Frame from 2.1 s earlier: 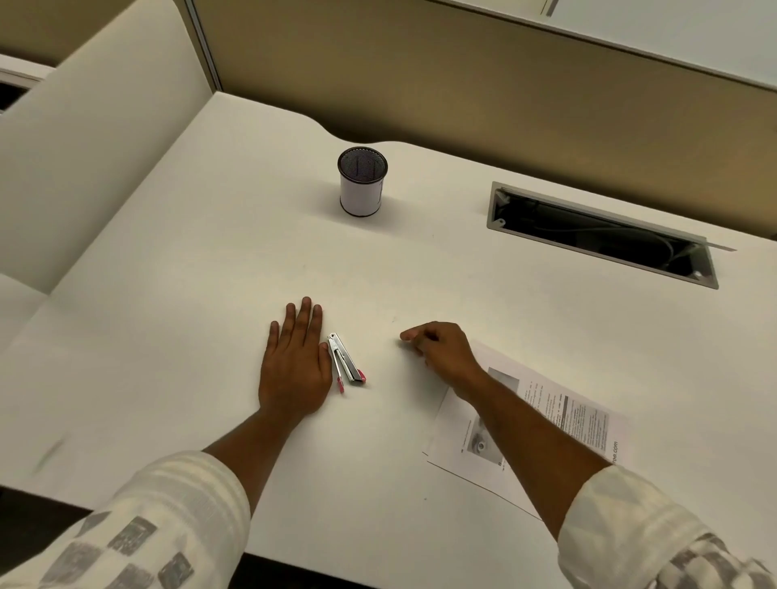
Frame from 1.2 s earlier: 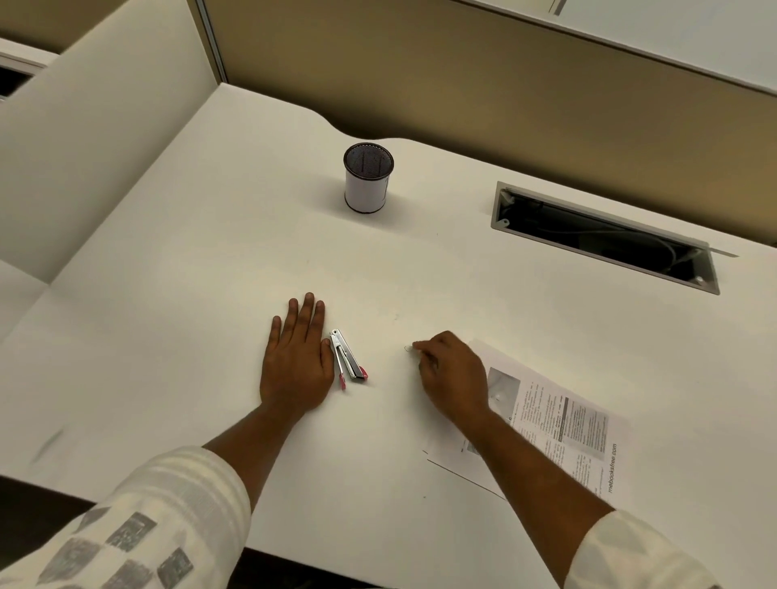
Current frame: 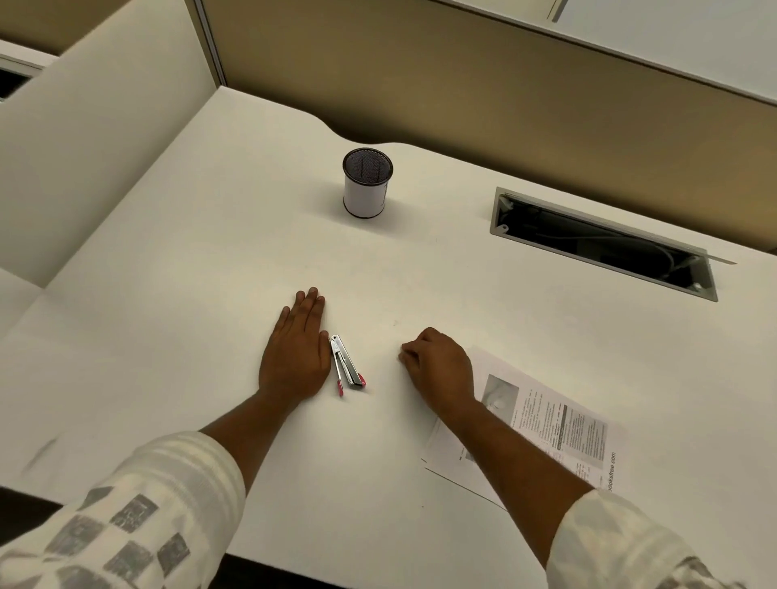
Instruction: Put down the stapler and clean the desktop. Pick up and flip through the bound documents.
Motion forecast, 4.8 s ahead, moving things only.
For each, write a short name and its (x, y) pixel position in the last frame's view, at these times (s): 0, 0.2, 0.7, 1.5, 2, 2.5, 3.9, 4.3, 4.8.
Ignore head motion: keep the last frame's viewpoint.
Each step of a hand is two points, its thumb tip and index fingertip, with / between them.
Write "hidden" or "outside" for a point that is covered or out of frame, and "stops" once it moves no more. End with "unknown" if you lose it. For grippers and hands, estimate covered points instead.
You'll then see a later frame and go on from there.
stack of printed paper sheets: (531, 437) (531, 437) (531, 437) (531, 437) (531, 437) (531, 437) (528, 499) (528, 514) (510, 503)
left hand: (320, 335)/(317, 300) (319, 335)/(316, 301) (320, 333)/(318, 296) (338, 283)/(330, 245) (338, 282)/(330, 246) (335, 283)/(329, 247) (453, 459)/(444, 398) (446, 449)/(443, 420) (471, 419)/(463, 409)
right hand: (407, 350)/(406, 354) (412, 344)/(413, 352) (418, 332)/(422, 350) (382, 173)/(380, 189) (386, 158)/(384, 176) (410, 218)/(407, 224) (490, 413)/(516, 383) (488, 415)/(513, 395) (508, 400)/(537, 385)

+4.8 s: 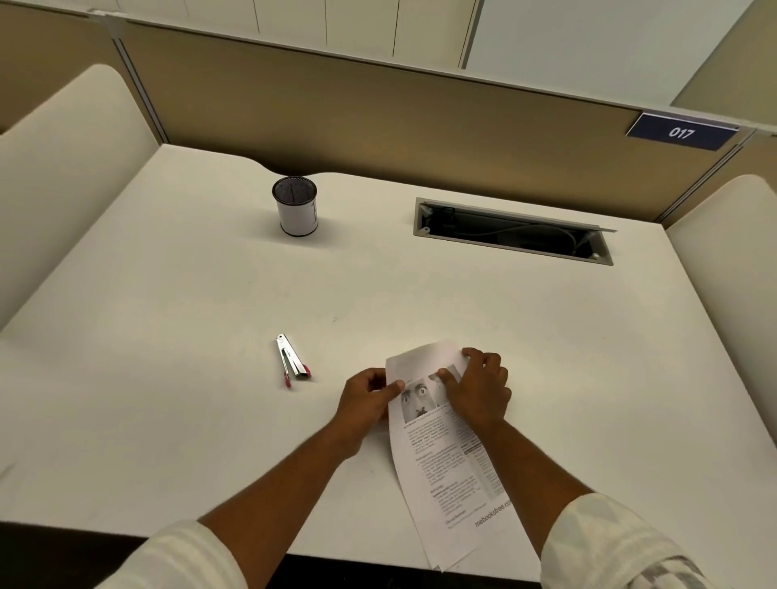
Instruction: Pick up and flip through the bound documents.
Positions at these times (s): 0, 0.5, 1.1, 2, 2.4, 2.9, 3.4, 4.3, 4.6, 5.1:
stack of printed paper sheets: (447, 452) (429, 401) (456, 318) (444, 316) (409, 341) (431, 315) (424, 333) (418, 316) (429, 326) (437, 317)
left hand: (402, 383)/(397, 378) (384, 336)/(382, 331) (403, 283)/(404, 269) (383, 301)/(386, 292) (404, 303)/(408, 291) (346, 308)/(340, 293) (352, 341)/(349, 332) (353, 348)/(343, 331) (374, 313)/(341, 270) (378, 279)/(378, 271)
right hand: (441, 369)/(466, 353) (453, 345)/(457, 344) (482, 296)/(504, 278) (470, 312)/(500, 293) (467, 306)/(472, 293) (489, 329)/(503, 318) (469, 360)/(477, 351) (468, 328)/(480, 316) (472, 314)/(475, 306) (473, 300)/(492, 287)

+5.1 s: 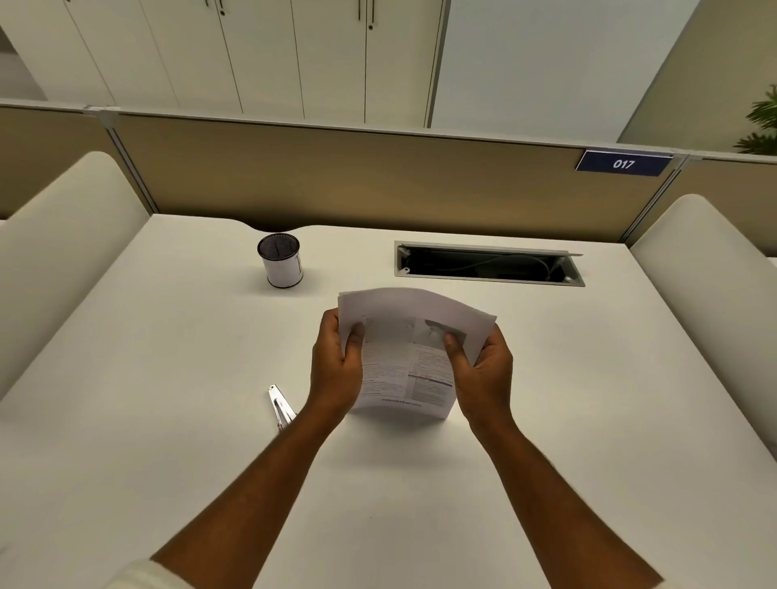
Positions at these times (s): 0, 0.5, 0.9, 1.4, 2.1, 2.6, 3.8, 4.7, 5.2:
stack of printed paper sheets: (409, 355) (409, 351) (411, 353) (411, 355) (393, 352) (416, 349) (415, 372) (414, 372) (413, 410)
left hand: (359, 323)/(358, 316) (359, 318)/(358, 317) (359, 317)/(363, 316) (359, 331)/(364, 328) (325, 345)/(328, 335) (355, 357)/(348, 340) (357, 321)/(313, 285) (357, 348)/(363, 345) (355, 348)/(359, 351)
right hand: (448, 334)/(464, 320) (458, 337)/(458, 328) (455, 336)/(458, 327) (449, 348)/(455, 335) (454, 395)/(457, 374) (474, 367)/(484, 358) (448, 346)/(450, 335) (450, 366)/(455, 360) (450, 371)/(454, 365)

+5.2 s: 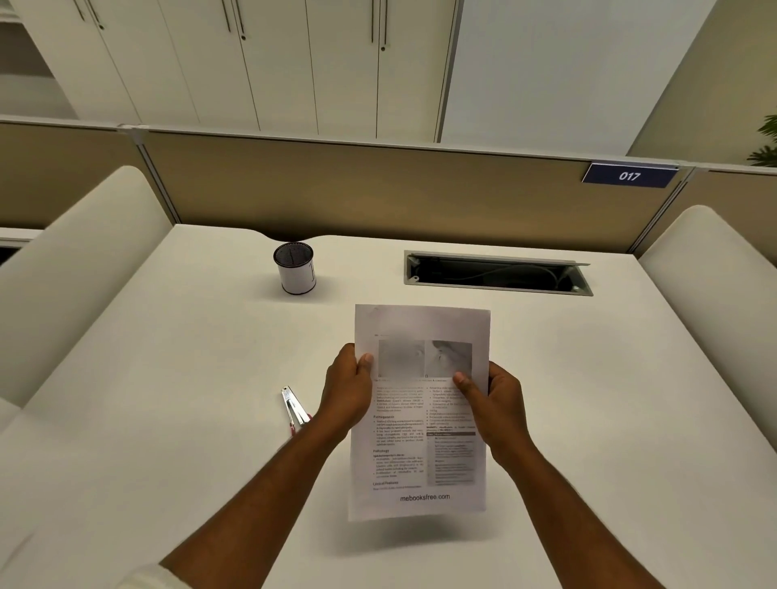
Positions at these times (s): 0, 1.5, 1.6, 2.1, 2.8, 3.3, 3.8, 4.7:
stack of printed paper sheets: (421, 410) (423, 410) (421, 411) (420, 414) (413, 427) (410, 430) (411, 432) (387, 466)
left hand: (366, 350)/(369, 354) (369, 353)/(373, 355) (370, 353)/(374, 354) (369, 349)/(374, 355) (366, 353)/(375, 370) (360, 356)/(369, 373) (361, 357)/(369, 374) (335, 397)/(346, 405)
right hand: (457, 373)/(461, 367) (466, 363)/(463, 361) (465, 362)/(462, 359) (464, 361)/(461, 365) (483, 344)/(478, 342) (487, 345)/(472, 345) (494, 343)/(473, 344) (435, 372)/(432, 368)

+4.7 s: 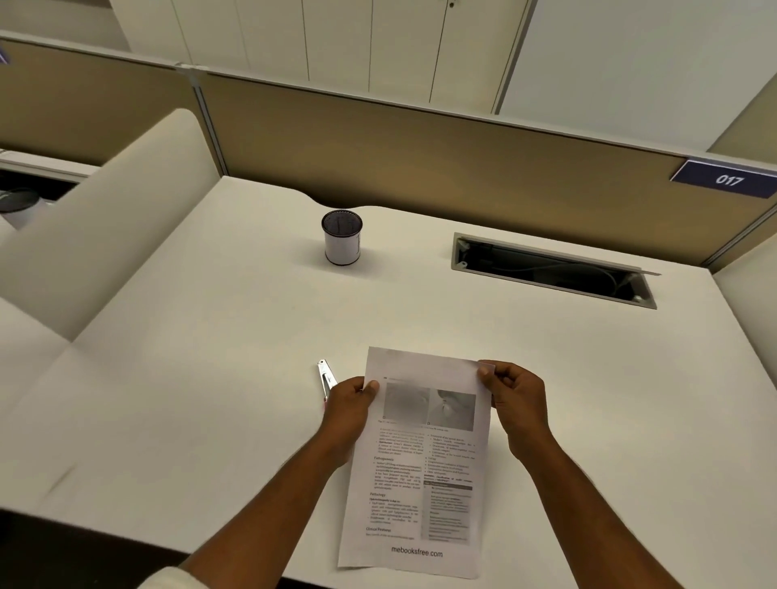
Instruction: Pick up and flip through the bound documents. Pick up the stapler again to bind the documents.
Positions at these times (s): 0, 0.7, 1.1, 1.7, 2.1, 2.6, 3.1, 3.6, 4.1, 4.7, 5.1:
silver stapler with pink tips: (327, 379) (327, 379) (327, 379) (334, 386) (363, 361) (448, 374) (477, 374) (484, 375) (476, 376) stops
stack of printed paper sheets: (421, 459) (415, 466) (423, 498) (419, 506) (410, 500) (411, 487) (424, 485) (428, 486) (429, 484) (424, 482) (408, 480)
left hand: (374, 380)/(384, 390) (367, 388)/(379, 406) (375, 411)/(386, 429) (375, 416)/(383, 427) (375, 413)/(382, 423) (399, 394)/(400, 413) (428, 390)/(428, 395) (433, 394)/(431, 395) (437, 390)/(434, 397) stops
right hand: (482, 370)/(479, 366) (465, 365)/(471, 355) (378, 376)/(369, 361) (351, 383)/(323, 389) (367, 367)/(359, 355) (444, 387)/(439, 367) (460, 382)/(463, 361) (465, 383)/(466, 361) (457, 384)/(456, 367) stops

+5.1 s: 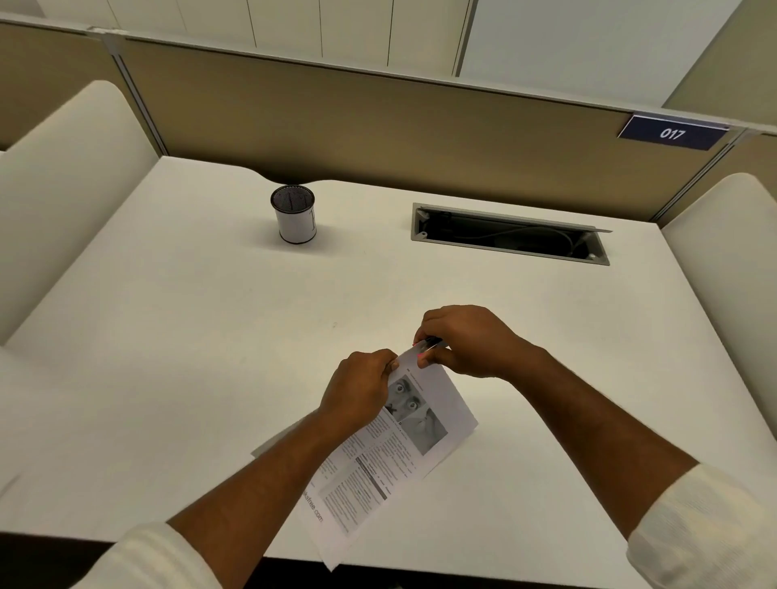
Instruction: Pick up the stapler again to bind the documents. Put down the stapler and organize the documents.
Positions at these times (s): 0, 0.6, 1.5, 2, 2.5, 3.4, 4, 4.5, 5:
silver stapler with pink tips: (432, 345) (433, 346) (361, 332) (267, 373) (277, 371) stops
stack of printed paper sheets: (371, 449) (371, 452) (396, 471) (389, 460) (387, 456) (464, 328) (442, 359) (445, 367) (465, 360)
left hand: (398, 361)/(396, 366) (398, 362)/(396, 369) (363, 381)/(372, 398) (304, 396)/(316, 414) (367, 384)/(371, 382) (410, 321)/(411, 308) (395, 333)/(397, 323) (393, 353)/(397, 345) (419, 356)/(420, 346)
right hand: (417, 354)/(414, 339) (418, 358)/(418, 341) (372, 344)/(360, 318) (278, 371)/(259, 361) (395, 340)/(396, 327) (501, 341)/(500, 323) (498, 367)/(490, 357) (496, 375)/(490, 363) (507, 376)/(502, 363)

